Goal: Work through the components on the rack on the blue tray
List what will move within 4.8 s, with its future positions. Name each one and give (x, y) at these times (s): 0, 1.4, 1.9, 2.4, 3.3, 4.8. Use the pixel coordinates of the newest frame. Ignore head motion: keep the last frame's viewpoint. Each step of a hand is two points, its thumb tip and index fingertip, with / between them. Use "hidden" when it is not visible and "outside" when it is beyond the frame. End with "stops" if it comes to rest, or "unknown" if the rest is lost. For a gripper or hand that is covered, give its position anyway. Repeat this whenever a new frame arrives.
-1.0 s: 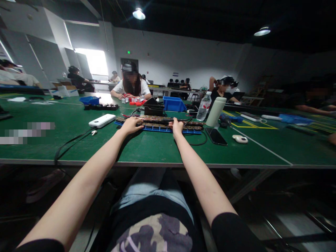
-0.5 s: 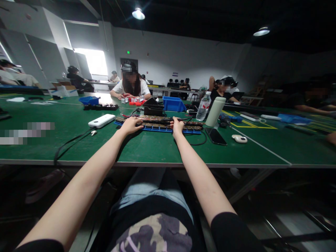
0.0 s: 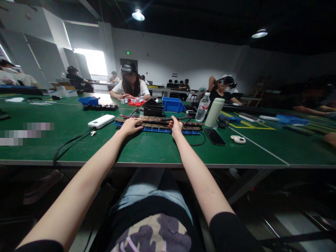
black corded hand tool with red detail: (170, 122) hidden (175, 117) (174, 117) (174, 116) (171, 117)
left hand: (143, 127)/(142, 125) (145, 129)/(146, 124) (148, 131)/(149, 125) (150, 131)/(151, 126) (151, 124)/(150, 126) (149, 128)/(149, 125)

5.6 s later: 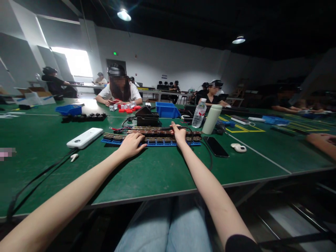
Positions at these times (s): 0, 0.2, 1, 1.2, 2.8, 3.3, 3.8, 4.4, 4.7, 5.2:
right hand: (170, 118)/(170, 127) (170, 118)/(170, 127) (169, 118)/(169, 126) (169, 118)/(170, 126) (170, 122)/(170, 129) (168, 130)/(171, 132) stops

